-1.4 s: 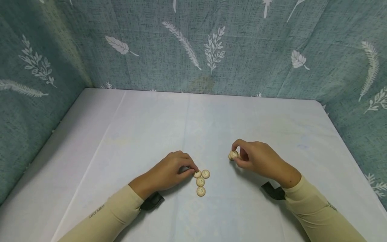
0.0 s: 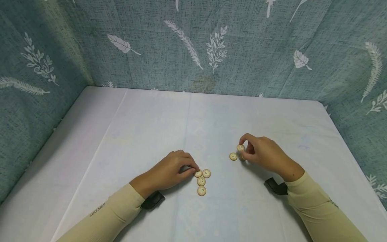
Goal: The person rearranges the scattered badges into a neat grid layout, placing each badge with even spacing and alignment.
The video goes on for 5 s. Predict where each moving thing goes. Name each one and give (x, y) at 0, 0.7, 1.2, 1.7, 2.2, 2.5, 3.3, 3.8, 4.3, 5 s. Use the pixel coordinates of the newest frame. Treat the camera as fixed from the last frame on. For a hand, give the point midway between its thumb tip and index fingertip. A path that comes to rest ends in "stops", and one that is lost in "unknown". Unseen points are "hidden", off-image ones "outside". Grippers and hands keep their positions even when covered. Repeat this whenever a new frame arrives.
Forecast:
right hand: (236, 150) (237, 148) (235, 149) (236, 148) (235, 148) (236, 148) (236, 148) (234, 147) (225, 153) (215, 165)

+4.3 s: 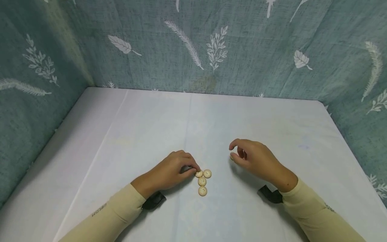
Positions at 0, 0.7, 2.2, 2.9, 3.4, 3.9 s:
right hand: (226, 153) (216, 165) (205, 186) (201, 194) stops

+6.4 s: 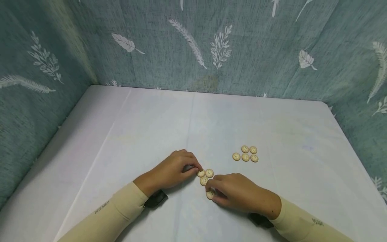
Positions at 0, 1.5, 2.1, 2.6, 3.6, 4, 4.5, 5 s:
round cream wooden badge: (210, 194) (211, 195) (210, 186) (212, 177) (223, 158) (227, 153) (230, 150) (233, 147)
right hand: (205, 193) (206, 194) (204, 185) (207, 177) (217, 159) (222, 155) (225, 151) (227, 148)

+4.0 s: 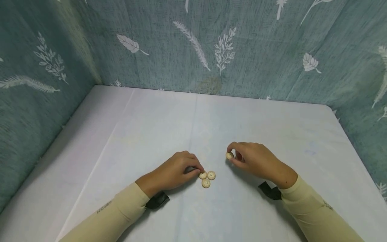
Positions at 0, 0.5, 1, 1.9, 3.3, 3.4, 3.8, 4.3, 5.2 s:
round cream wooden badge: (230, 155) (233, 152) (236, 149) stops
right hand: (224, 157) (228, 153) (230, 150) (232, 149) (232, 149) (232, 149) (228, 152) (221, 161) (213, 172)

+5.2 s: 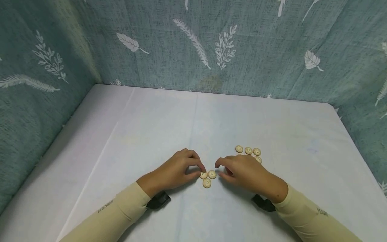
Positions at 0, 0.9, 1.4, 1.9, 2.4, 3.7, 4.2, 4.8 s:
round cream wooden badge: (212, 175) (212, 176) (214, 176) (215, 177) (216, 177) (217, 179) (219, 176) (222, 170)

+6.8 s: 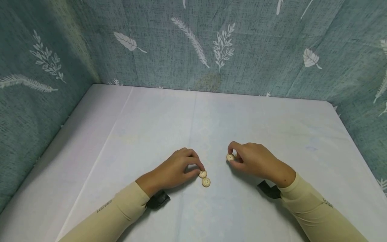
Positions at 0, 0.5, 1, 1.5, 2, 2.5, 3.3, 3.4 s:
round cream wooden badge: (230, 157) (232, 155) (234, 154) (235, 154) (236, 153) (238, 151) (241, 148) (241, 148)
right hand: (226, 157) (228, 156) (230, 155) (230, 154) (231, 153) (233, 152) (235, 149) (235, 149)

